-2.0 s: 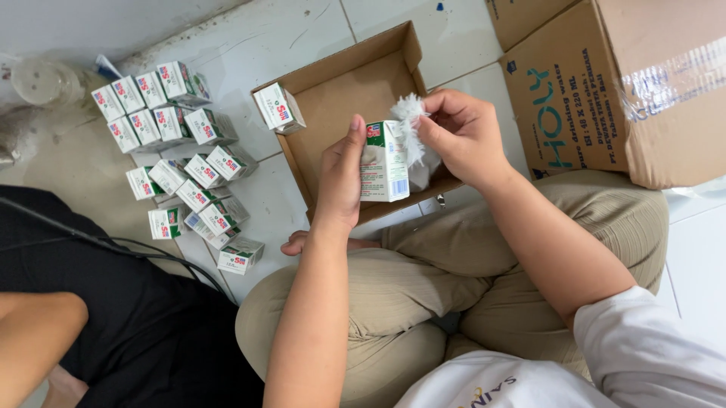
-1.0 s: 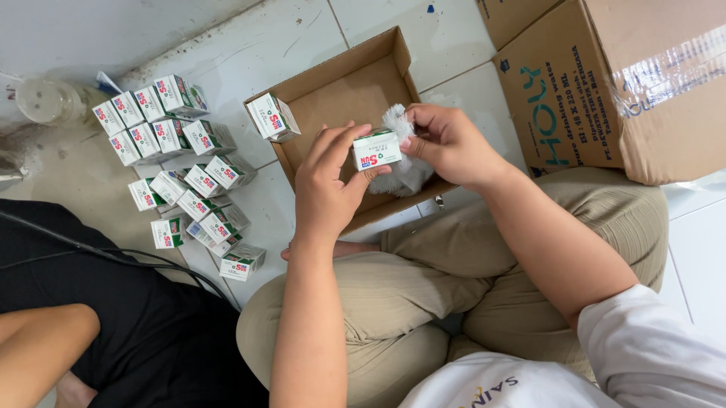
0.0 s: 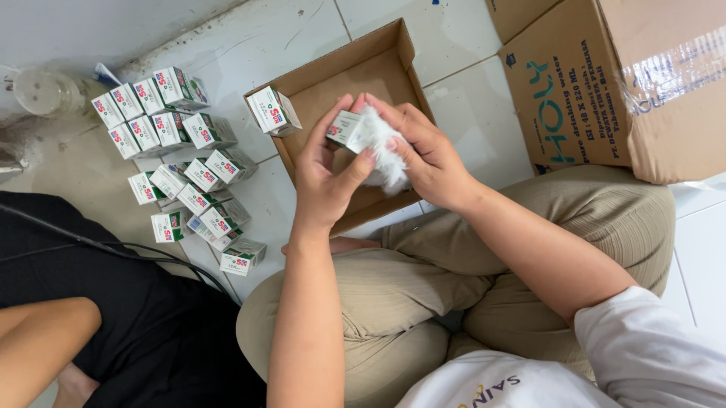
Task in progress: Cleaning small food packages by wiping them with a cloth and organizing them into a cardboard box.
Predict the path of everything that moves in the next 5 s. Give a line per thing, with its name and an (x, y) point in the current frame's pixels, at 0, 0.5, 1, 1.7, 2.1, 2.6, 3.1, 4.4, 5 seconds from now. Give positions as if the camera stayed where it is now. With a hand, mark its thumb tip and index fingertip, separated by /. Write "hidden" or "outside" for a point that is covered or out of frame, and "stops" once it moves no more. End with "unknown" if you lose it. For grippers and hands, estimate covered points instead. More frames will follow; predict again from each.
white and green coconut cream carton: (352, 133) (379, 160) (383, 177) (404, 159) (373, 146) (383, 160) (380, 164) (364, 165) (366, 159)
fluffy white cloth: (383, 147) (398, 144) (410, 180) (430, 134) (428, 105) (407, 123) (419, 145) (407, 118) (404, 155)
left hand: (381, 155)/(349, 99) (382, 162)/(359, 94) (399, 208)/(398, 137) (425, 195)/(402, 121) (366, 156)/(370, 130) (386, 183)/(380, 125) (387, 194)/(375, 123) (372, 167)/(364, 124) (377, 149)/(374, 129)
right hand: (390, 138)/(372, 103) (395, 135)/(373, 132) (415, 168)/(400, 103) (433, 109)/(411, 103) (441, 95)/(468, 75) (418, 126)/(413, 105) (427, 127)/(425, 136) (416, 130)/(392, 129) (412, 144)/(388, 131)

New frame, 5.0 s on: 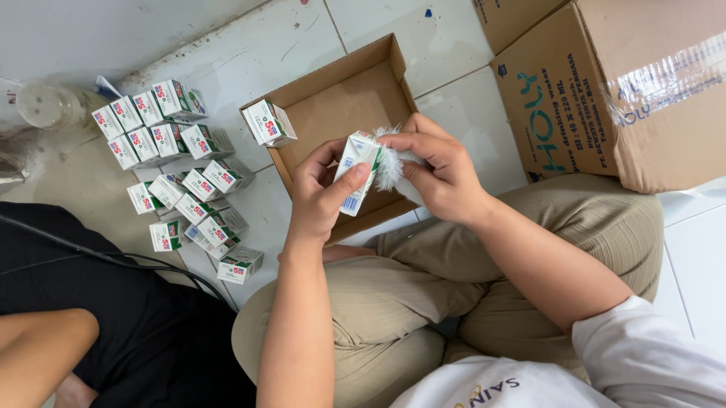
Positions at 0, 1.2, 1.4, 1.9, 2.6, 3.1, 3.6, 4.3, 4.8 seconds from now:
white and green coconut cream carton: (357, 172) (356, 189) (372, 193) (364, 179) (359, 169) (357, 158) (358, 165) stops
fluffy white cloth: (395, 168) (384, 150) (378, 152) (397, 135) (388, 141) (381, 150) (378, 150) (382, 156) (388, 152)
left hand: (368, 163)/(365, 142) (351, 181)/(374, 167) (362, 180)/(380, 173) (390, 192)/(383, 161) (381, 163)/(372, 156) (381, 161)/(366, 152) (375, 169)/(363, 151) (380, 181)/(367, 172) (384, 172)/(369, 156)
right hand: (402, 157)/(379, 145) (397, 163)/(377, 136) (394, 156)/(374, 157) (411, 132)/(402, 146) (397, 132)/(392, 155) (385, 135)/(369, 141) (380, 151)/(368, 137) (384, 159)/(377, 155) (396, 144)/(392, 139)

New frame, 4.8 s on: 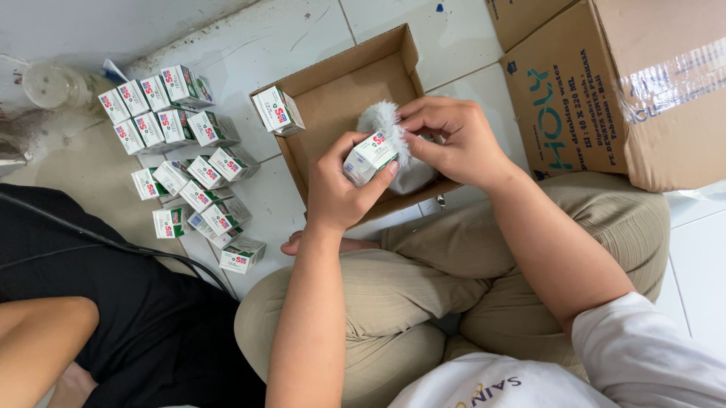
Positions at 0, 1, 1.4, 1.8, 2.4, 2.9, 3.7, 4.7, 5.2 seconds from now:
white and green coconut cream carton: (370, 159) (370, 164) (370, 163) (358, 157) (344, 141) (333, 131) (353, 154) (369, 157) (369, 160)
fluffy white cloth: (397, 145) (386, 146) (386, 146) (396, 143) (382, 110) (374, 132) (373, 142) (386, 151) (392, 165)
left hand: (393, 164)/(379, 148) (397, 172)/(378, 166) (395, 171)/(379, 162) (383, 154)/(370, 145) (333, 123)/(338, 99) (321, 124)/(334, 118) (360, 139)/(366, 127) (370, 143)/(365, 133) (371, 144)/(375, 125)
right hand: (405, 137)/(401, 132) (400, 147)/(394, 149) (401, 146)/(396, 149) (410, 131)/(402, 128) (368, 170)/(351, 128) (372, 175)/(358, 163) (382, 190)/(362, 132) (396, 166)/(362, 128) (372, 180)/(363, 130)

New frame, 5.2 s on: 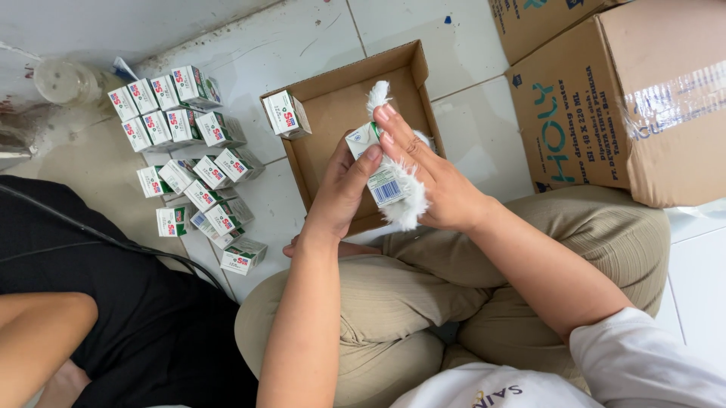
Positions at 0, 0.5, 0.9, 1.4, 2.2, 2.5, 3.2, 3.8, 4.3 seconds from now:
white and green coconut cream carton: (377, 164) (383, 145) (401, 149) (405, 158) (319, 131) (320, 133) (322, 153) (318, 153) (310, 126)
fluffy white cloth: (400, 170) (422, 156) (425, 182) (419, 195) (556, 172) (456, 273) (399, 268) (395, 266) (393, 265)
left hand: (380, 149)/(384, 131) (381, 163)/(375, 120) (405, 179)/(385, 123) (419, 183)/(385, 129) (339, 146)/(299, 114) (339, 146)/(302, 120) (338, 165)/(298, 152) (309, 181)/(295, 138) (326, 135)/(292, 147)
right hand: (379, 185)/(374, 135) (424, 165)/(382, 148) (451, 120)/(402, 142) (432, 127)/(402, 157) (507, 165)/(486, 164) (454, 262)/(453, 272) (372, 264)/(392, 277) (369, 261)/(387, 272) (364, 261)/(390, 268)

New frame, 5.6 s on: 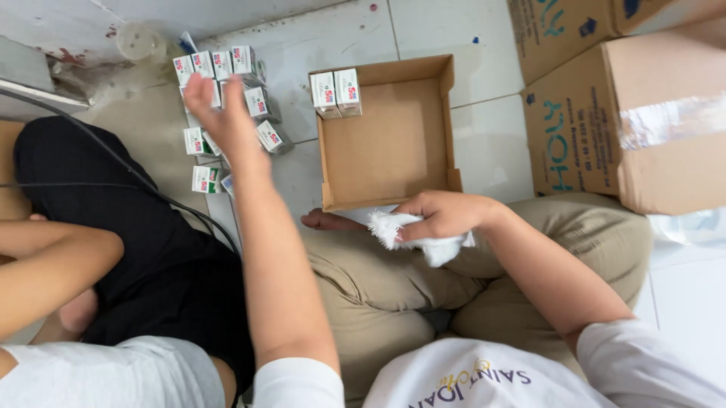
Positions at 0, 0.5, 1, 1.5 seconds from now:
fluffy white cloth: (417, 236) (491, 260) (540, 248) (538, 303)
white and green coconut cream carton: hidden (264, 218) (250, 211) (331, 365)
left hand: (235, 80)/(199, 73) (281, 223)/(240, 196) (257, 205)/(218, 178) (293, 268)/(311, 197)
right hand: (398, 240)/(399, 240) (500, 243)/(494, 246) (588, 213)/(552, 218) (589, 351)/(539, 291)

